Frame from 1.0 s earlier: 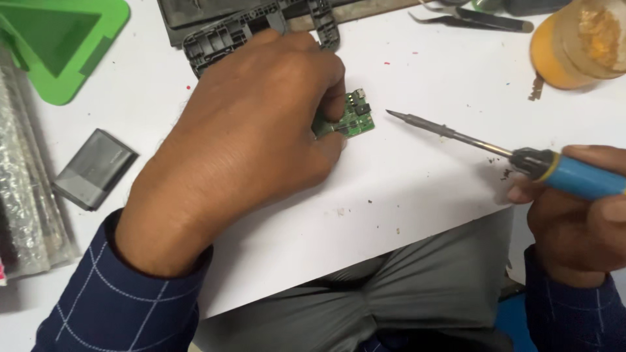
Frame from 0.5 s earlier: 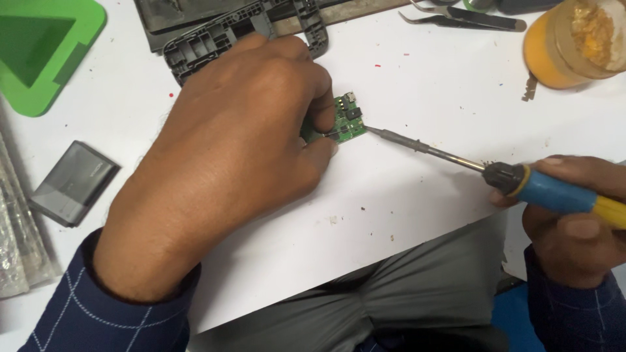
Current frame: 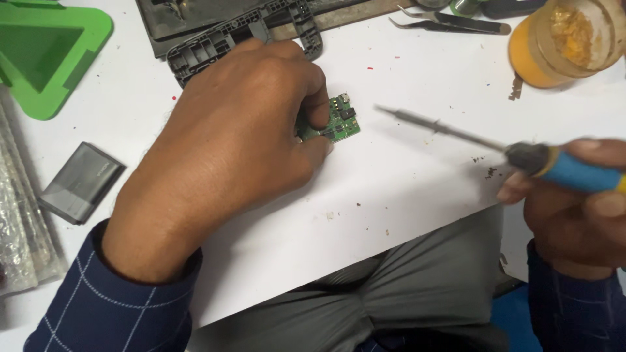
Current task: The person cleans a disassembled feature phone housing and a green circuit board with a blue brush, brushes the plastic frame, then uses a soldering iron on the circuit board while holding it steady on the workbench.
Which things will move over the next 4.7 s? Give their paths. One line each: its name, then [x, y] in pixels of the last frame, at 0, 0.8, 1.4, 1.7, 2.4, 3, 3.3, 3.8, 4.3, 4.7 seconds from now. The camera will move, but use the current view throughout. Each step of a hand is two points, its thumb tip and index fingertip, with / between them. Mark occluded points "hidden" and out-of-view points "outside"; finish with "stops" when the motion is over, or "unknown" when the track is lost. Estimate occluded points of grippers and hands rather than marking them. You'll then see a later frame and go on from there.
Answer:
green circuit board: [334, 120] [336, 121] [336, 122] [336, 121] [341, 122] [343, 121] [342, 120] [336, 121] [332, 119] [322, 135]
blue and yellow soldering iron: [528, 158] [493, 168] [491, 170] [490, 172] [487, 174] [484, 173] [481, 175] [499, 168] [502, 170] [462, 196]
left hand: [311, 137]/[304, 128] [313, 136]/[304, 129] [312, 136]/[304, 132] [312, 135]/[303, 132] [310, 134]/[307, 137] [316, 134]/[309, 139] [321, 121]/[305, 122] [310, 132]/[302, 126] [307, 126]/[298, 124] [303, 125]/[290, 132]
right hand: [596, 188]/[537, 155] [545, 187]/[533, 152] [537, 185]/[525, 154] [531, 184]/[520, 157] [538, 180]/[519, 159] [534, 181]/[515, 161] [533, 183]/[517, 158] [567, 176]/[538, 158] [564, 189]/[531, 165] [473, 205]/[467, 166]

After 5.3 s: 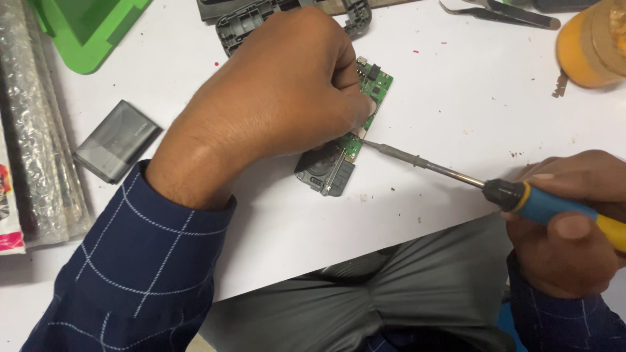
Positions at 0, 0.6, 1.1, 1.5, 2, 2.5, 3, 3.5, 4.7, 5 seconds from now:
green circuit board: [358, 127] [357, 127] [358, 127] [357, 128] [357, 125] [357, 126] [359, 126] [359, 126] [360, 101] [352, 123]
blue and yellow soldering iron: [505, 194] [499, 194] [495, 198] [495, 197] [518, 182] [500, 186] [500, 187] [522, 182] [609, 99] [562, 156]
left hand: [343, 105]/[325, 118] [346, 103]/[322, 117] [342, 102]/[314, 118] [346, 99]/[316, 120] [345, 93]/[323, 114] [344, 94]/[324, 113] [337, 100]/[329, 106] [338, 103]/[330, 105] [360, 117]/[335, 78] [345, 144]/[344, 97]
right hand: [529, 191]/[540, 177] [527, 206]/[537, 190] [508, 212]/[514, 173] [527, 213]/[537, 203] [553, 187]/[547, 174] [506, 183]/[528, 169] [517, 182]/[531, 169] [567, 173]/[547, 160] outside/[613, 128] [593, 180]/[590, 153]

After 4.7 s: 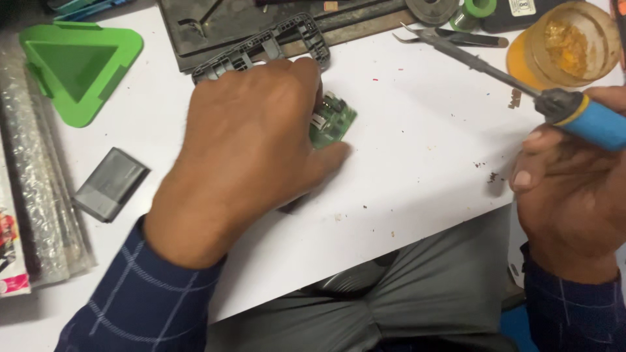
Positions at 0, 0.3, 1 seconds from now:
green circuit board: [327, 127] [322, 147] [324, 145]
blue and yellow soldering iron: [560, 106] [524, 161] [503, 192]
left hand: [329, 141]/[302, 109] [318, 167]/[312, 125] [327, 156]/[315, 132]
right hand: outside/[569, 131] [553, 182]/[550, 156] [533, 211]/[535, 180]

